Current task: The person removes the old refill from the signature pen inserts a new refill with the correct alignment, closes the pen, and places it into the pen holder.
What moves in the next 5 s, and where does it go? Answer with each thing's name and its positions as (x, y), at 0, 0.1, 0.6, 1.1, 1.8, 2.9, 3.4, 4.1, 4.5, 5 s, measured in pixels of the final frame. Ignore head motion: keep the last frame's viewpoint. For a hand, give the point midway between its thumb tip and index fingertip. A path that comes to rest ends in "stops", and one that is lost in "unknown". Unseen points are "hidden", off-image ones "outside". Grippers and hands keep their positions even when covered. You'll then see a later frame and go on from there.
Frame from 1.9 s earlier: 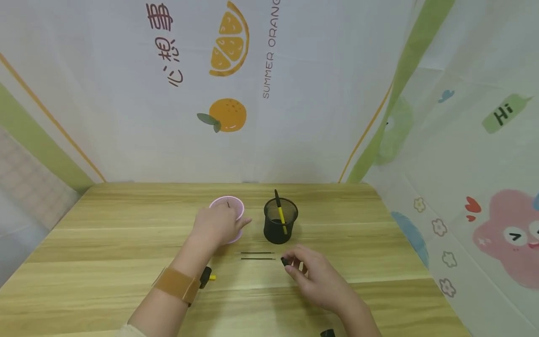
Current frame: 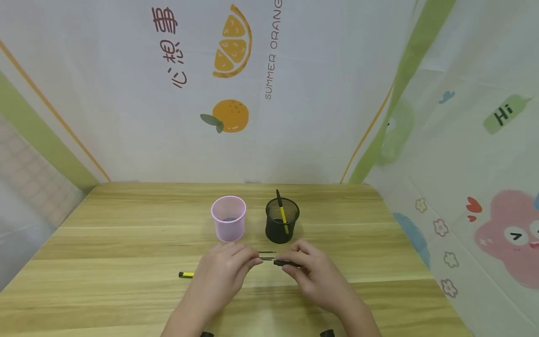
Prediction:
yellow pen barrel: (188, 274) (188, 274) (188, 274) (188, 274) (188, 274) hidden (210, 277) (222, 267) (235, 264) (240, 265)
left hand: (256, 262) (256, 261) (262, 263) (258, 258) (268, 262) (219, 258) (203, 280) (216, 272) (229, 269) (236, 268)

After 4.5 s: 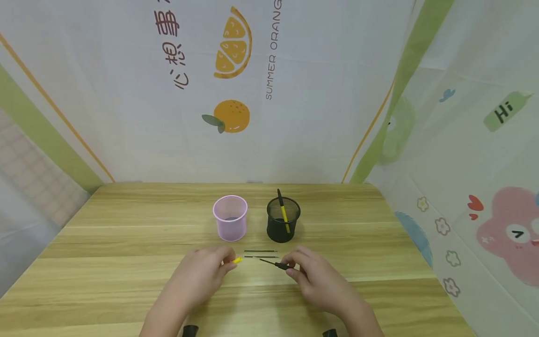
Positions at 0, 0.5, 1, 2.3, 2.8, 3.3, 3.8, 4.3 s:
yellow pen barrel: (236, 261) (240, 262) (243, 265) (255, 269) (255, 268) (253, 265) (245, 260) (247, 259)
left hand: (230, 268) (237, 266) (243, 268) (252, 272) (252, 270) (251, 267) (240, 265) (240, 266)

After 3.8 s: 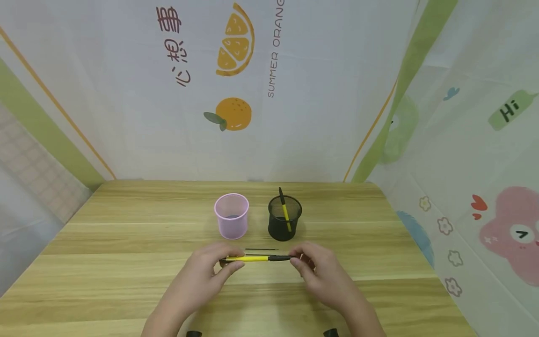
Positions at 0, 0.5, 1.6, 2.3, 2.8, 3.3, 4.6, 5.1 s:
yellow pen barrel: (247, 258) (249, 257) (248, 257) (247, 255) (247, 255) (248, 254) (255, 265) (260, 266)
left hand: (241, 263) (241, 264) (244, 260) (244, 258) (244, 258) (244, 258) (249, 273) (252, 271)

